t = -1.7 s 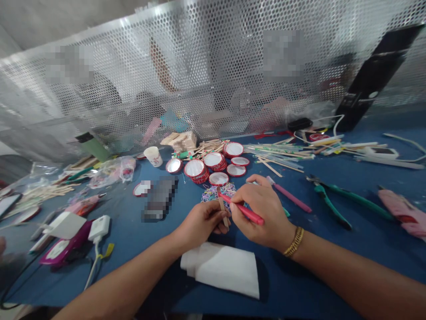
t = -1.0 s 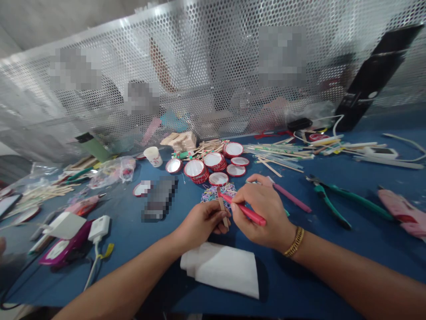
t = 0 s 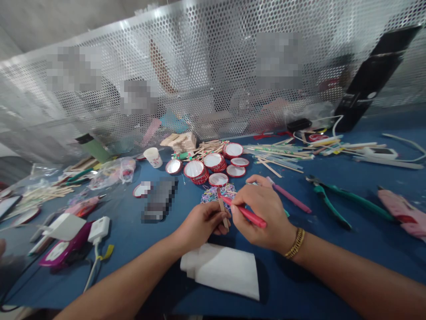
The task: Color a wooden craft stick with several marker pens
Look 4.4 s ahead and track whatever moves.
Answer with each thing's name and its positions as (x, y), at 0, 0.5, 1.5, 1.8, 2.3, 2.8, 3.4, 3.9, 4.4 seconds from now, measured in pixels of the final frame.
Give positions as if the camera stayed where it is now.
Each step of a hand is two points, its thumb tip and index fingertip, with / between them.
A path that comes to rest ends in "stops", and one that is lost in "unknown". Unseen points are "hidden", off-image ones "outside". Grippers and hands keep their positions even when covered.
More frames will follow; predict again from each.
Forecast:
red marker pen: (245, 212) (245, 214) (245, 213) (243, 213) (245, 211) (247, 202) (250, 205) (246, 206) (246, 207)

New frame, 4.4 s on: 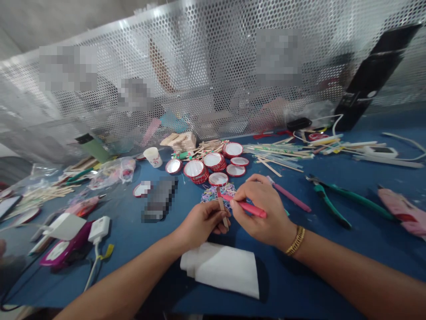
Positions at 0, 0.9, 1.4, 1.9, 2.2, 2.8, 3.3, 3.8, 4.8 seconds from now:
red marker pen: (245, 206) (245, 209) (243, 208) (245, 206) (245, 206) (281, 158) (282, 176) (284, 186) (275, 185)
right hand: (234, 201)/(238, 207) (234, 202)/(238, 207) (233, 202)/(237, 207) (234, 200)/(238, 205) (234, 200)/(238, 205) (265, 158)/(260, 160) (287, 180)/(282, 181) (294, 189)/(295, 191) (280, 187)/(284, 193)

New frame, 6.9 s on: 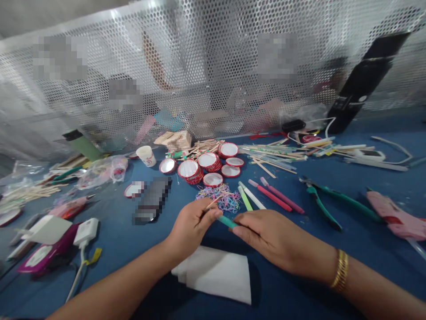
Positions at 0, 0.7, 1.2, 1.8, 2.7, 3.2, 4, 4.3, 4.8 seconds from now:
wooden craft stick: (213, 203) (210, 200) (210, 193) (211, 199) (218, 217) stops
teal marker pen: (230, 223) (252, 215) (262, 188) (249, 180) (247, 228) (241, 226) (236, 224) stops
left hand: (220, 207)/(212, 221) (224, 205)/(212, 222) (215, 198)/(216, 208) (215, 201)/(222, 207) (225, 216)/(219, 229) stops
right hand: (235, 228)/(237, 234) (230, 224)/(235, 213) (252, 190)/(255, 189) (249, 184)/(257, 182) (236, 238)/(234, 228) (239, 222)/(234, 217) (233, 222)/(232, 220) stops

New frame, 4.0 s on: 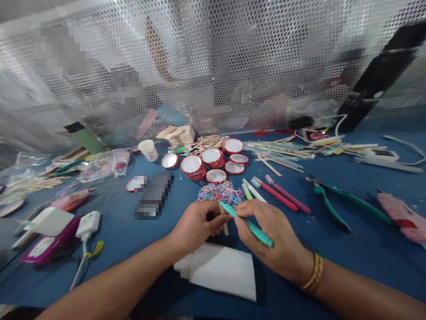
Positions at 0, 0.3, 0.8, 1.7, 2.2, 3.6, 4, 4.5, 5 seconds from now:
teal marker pen: (248, 224) (247, 223) (248, 224) (246, 224) (250, 223) (258, 230) (254, 238) (254, 237) (254, 235)
left hand: (232, 215)/(224, 226) (231, 216)/(224, 226) (230, 216)/(224, 225) (231, 216)/(224, 225) (230, 216)/(223, 225) (234, 226)/(226, 236) (235, 228)/(227, 238) (236, 228)/(226, 237) (235, 227)/(224, 236)
right hand: (238, 220)/(237, 218) (238, 220)/(237, 216) (238, 219)/(238, 217) (238, 220)/(237, 218) (241, 217)/(241, 216) (248, 222)/(246, 223) (244, 231)/(243, 233) (244, 230)/(243, 233) (245, 226)/(245, 229)

